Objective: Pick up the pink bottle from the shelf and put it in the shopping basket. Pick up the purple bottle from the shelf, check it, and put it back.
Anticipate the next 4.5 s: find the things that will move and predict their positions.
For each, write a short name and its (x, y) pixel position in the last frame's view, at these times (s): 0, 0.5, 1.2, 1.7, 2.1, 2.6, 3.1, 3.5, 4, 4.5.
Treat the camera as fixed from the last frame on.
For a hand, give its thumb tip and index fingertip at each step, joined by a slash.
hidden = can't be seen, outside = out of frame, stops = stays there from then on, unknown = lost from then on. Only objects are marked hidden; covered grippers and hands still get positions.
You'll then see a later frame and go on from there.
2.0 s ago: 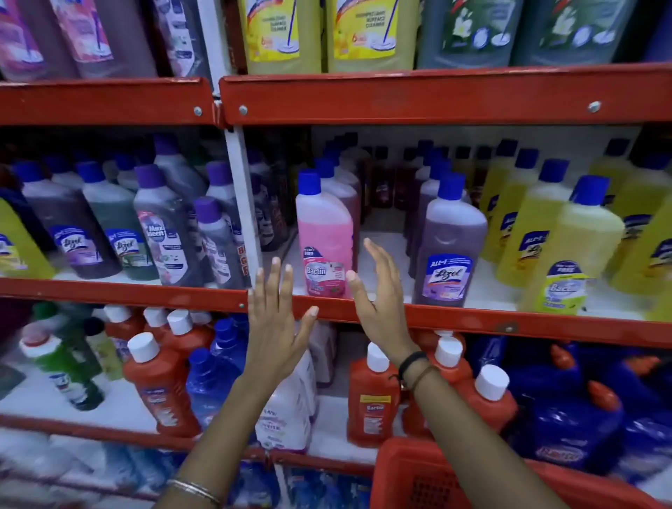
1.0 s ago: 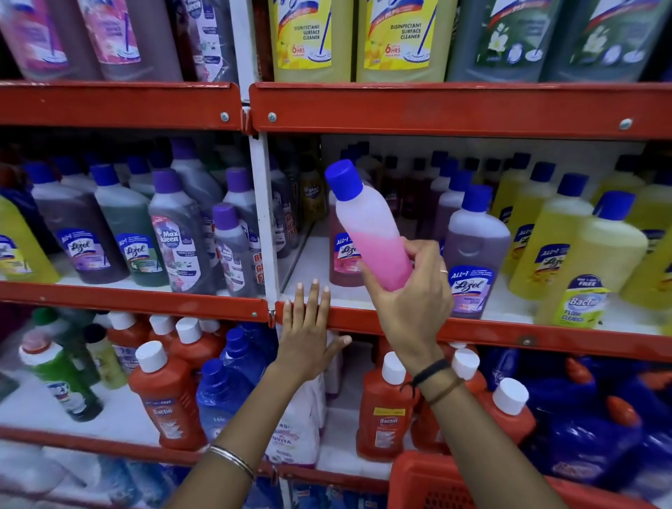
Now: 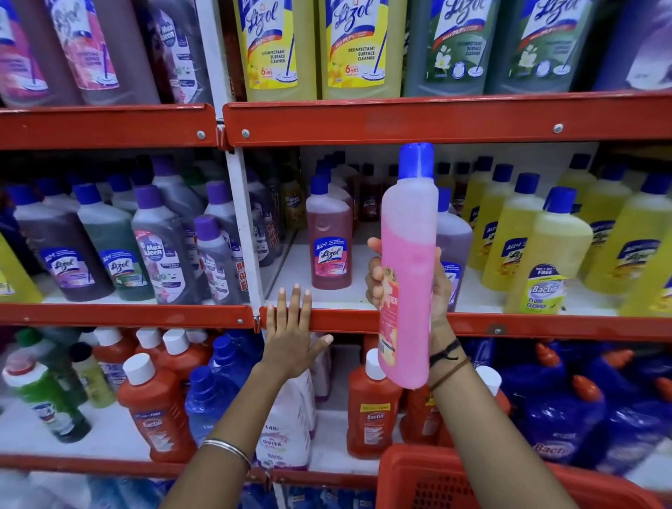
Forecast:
pink Bactin bottle: (407, 271) (441, 294) (530, 493) outside outside outside stops
purple Lizol bottle: (453, 250) (453, 250) (453, 250) (453, 250) (453, 250) (453, 250) (440, 253) (454, 238) (481, 243) (505, 290)
left hand: (332, 329)/(307, 291) (340, 335)/(331, 300) outside/(508, 457) outside outside (453, 389)/(444, 356) (404, 334)/(382, 291) (404, 345)/(388, 300) (403, 337)/(388, 295) (404, 338)/(388, 294)
right hand: (413, 245)/(365, 255) (459, 290)/(417, 272) outside/(526, 464) outside outside (513, 391)/(508, 371) (436, 280)/(447, 254) (437, 267)/(468, 244) (476, 282)/(517, 267) (533, 283)/(468, 279)

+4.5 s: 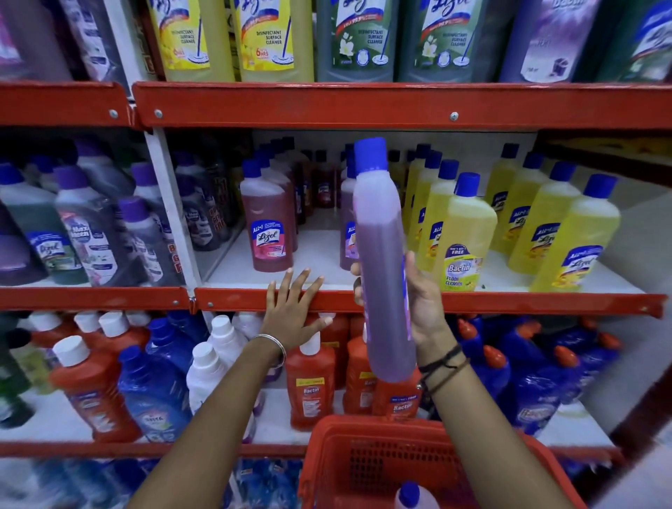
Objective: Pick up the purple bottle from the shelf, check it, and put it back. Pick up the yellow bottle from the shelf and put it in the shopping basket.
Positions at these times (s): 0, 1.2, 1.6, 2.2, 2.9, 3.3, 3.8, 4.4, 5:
purple Lizol bottle: (382, 262) (366, 233) (366, 234) stops
yellow Bactin bottle: (462, 236) (462, 236) (462, 236) (462, 236) (461, 209) (454, 238) (450, 257) (444, 281) (464, 464)
left hand: (331, 315)/(320, 274) (332, 315)/(320, 273) (333, 315)/(319, 272) (360, 312)/(329, 277) (360, 308)/(330, 277) (356, 316)/(331, 275) (353, 321)/(333, 274) (361, 331)/(340, 285) (480, 485)/(451, 435)
right hand: (403, 255)/(361, 254) (367, 247)/(376, 230) (368, 251)/(374, 235) (465, 262)/(489, 239) (446, 245)/(489, 229) (434, 263)/(462, 242) unknown

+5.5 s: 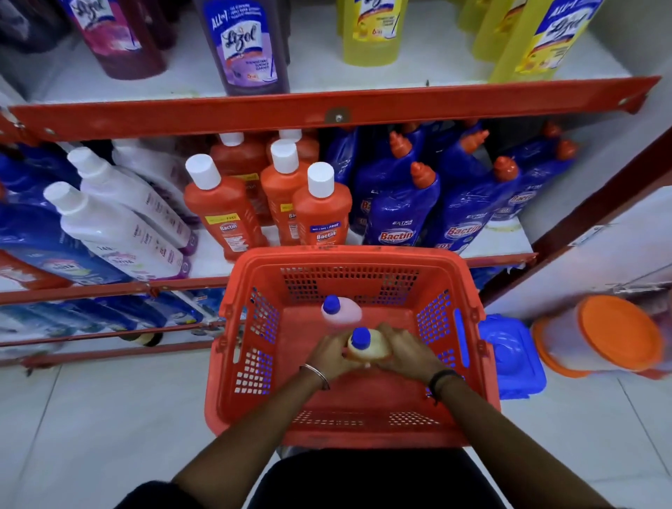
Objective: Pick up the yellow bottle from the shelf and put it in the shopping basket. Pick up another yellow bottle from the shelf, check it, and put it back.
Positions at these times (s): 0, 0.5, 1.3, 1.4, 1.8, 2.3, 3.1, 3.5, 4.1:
yellow Lizol bottle: (546, 35) (546, 35) (546, 35) (546, 35) outside outside outside outside outside
left hand: (371, 368)/(362, 340) (361, 365)/(358, 333) (394, 87)/(368, 40) (385, 104)/(358, 52) (372, 128)/(357, 73) (373, 133)/(354, 75) (375, 136)/(356, 75) (376, 137)/(356, 76) (377, 139)/(359, 69)
right hand: (372, 365)/(378, 336) (378, 359)/(375, 339) (581, 22)/outside (591, 11)/outside (558, 18)/outside outside unknown

